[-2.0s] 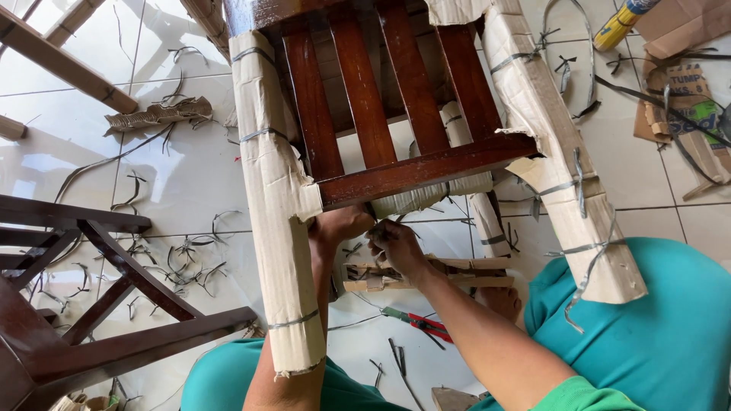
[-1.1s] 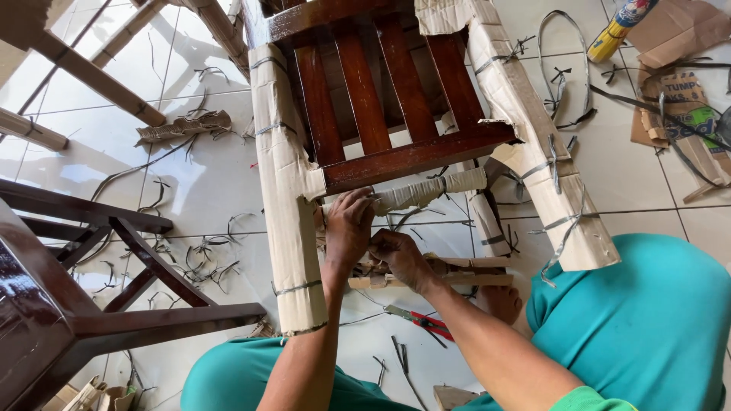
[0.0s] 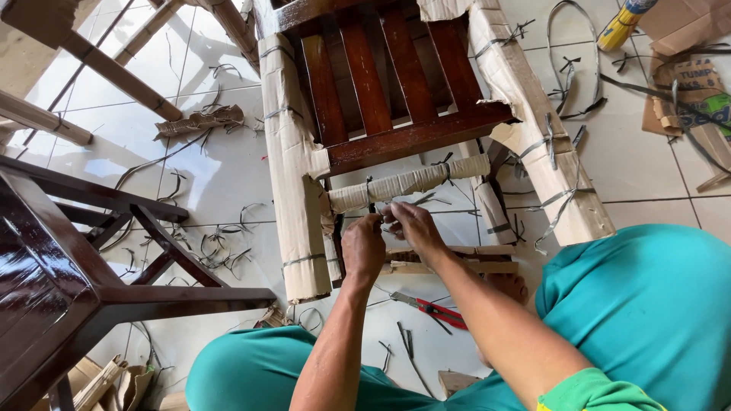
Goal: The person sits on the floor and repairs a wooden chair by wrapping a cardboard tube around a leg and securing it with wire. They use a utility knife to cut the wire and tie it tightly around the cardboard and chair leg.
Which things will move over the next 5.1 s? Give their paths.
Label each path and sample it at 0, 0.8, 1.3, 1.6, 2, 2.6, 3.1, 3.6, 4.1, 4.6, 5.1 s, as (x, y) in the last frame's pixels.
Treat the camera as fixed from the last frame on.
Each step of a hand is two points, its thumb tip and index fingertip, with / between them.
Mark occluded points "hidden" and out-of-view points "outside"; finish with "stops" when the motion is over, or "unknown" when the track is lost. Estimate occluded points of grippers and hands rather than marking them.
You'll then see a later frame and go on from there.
left hand: (378, 227)/(383, 219) (376, 234)/(383, 229) (373, 231)/(368, 217) (378, 231)/(378, 230) (370, 234)/(366, 225) (371, 238)/(377, 236) (374, 227)/(375, 225) (371, 226)/(374, 227) (370, 224)/(374, 225) (372, 229)/(377, 231) (365, 226)/(369, 226)
right hand: (391, 205)/(383, 211) (369, 209)/(369, 213) (375, 209)/(374, 214) (375, 205)/(376, 209) (385, 211)/(380, 211) (381, 227)/(369, 216) (386, 237)/(368, 221) (384, 235)/(378, 224) (382, 230)/(371, 229) (382, 212)/(381, 219) (394, 198)/(387, 206)

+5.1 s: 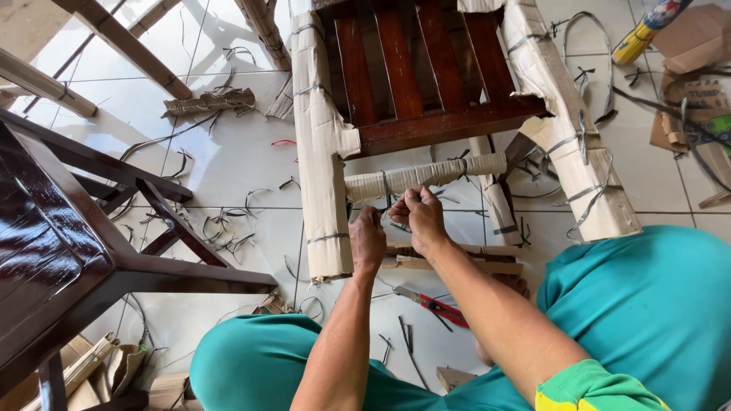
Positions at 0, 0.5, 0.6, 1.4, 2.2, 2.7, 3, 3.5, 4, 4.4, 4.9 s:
left hand: (376, 215)/(379, 215) (372, 207)/(376, 209) (372, 205)/(376, 211) (378, 213)/(379, 215) (389, 205)/(391, 208) (393, 195)/(395, 206) (389, 188)/(398, 199) (389, 192)/(386, 203) (388, 196)/(393, 188) stops
right hand: (410, 188)/(403, 195) (413, 180)/(408, 191) (418, 180)/(412, 189) (405, 185)/(394, 197) (395, 202)/(388, 197) (396, 201)/(390, 198) (397, 199)/(392, 206) (403, 190)/(396, 197) (396, 195)/(395, 202) stops

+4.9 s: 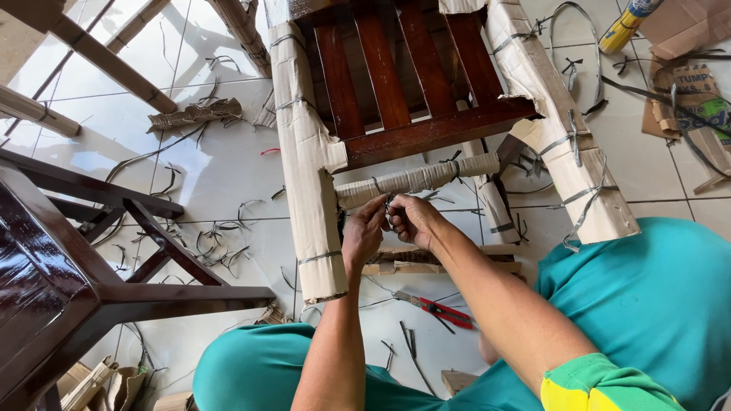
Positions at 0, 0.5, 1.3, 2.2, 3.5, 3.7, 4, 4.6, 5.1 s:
left hand: (381, 207)/(386, 196) (382, 207)/(385, 199) (382, 208)/(387, 201) (376, 207)/(383, 200) (382, 212)/(386, 200) (380, 209)/(382, 204) (366, 215)/(368, 211) (363, 221)/(362, 222) (349, 215)/(352, 217)
right hand: (389, 204)/(389, 210) (387, 206)/(392, 211) (387, 208)/(391, 212) (393, 202)/(390, 213) (388, 208)/(388, 214) (389, 202)/(385, 211) (407, 191)/(400, 201) (414, 170)/(408, 180) (422, 259)/(430, 275)

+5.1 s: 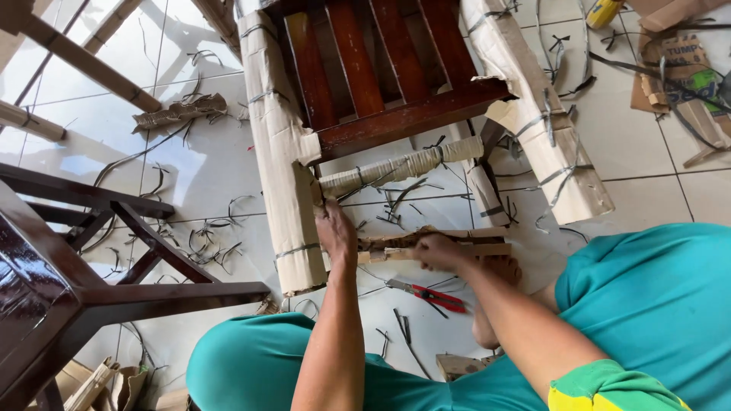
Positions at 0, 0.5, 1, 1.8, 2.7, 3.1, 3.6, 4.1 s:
red utility knife: (425, 293) (425, 293) (430, 289) (441, 274) (443, 242) (421, 217) (402, 212) (397, 210)
left hand: (335, 204)/(339, 206) (375, 199)/(363, 179) (378, 184)/(374, 184) (355, 200)/(354, 202) (369, 201)/(364, 195) (366, 206)/(377, 212) (363, 208)/(374, 216) (364, 210)/(371, 215)
right hand: (410, 245)/(419, 261) (438, 293)/(439, 281) (445, 294)/(443, 288) (456, 292)/(436, 291) (443, 267)/(431, 262) (422, 231)/(418, 230) (412, 221)/(406, 212) (415, 218)/(407, 209)

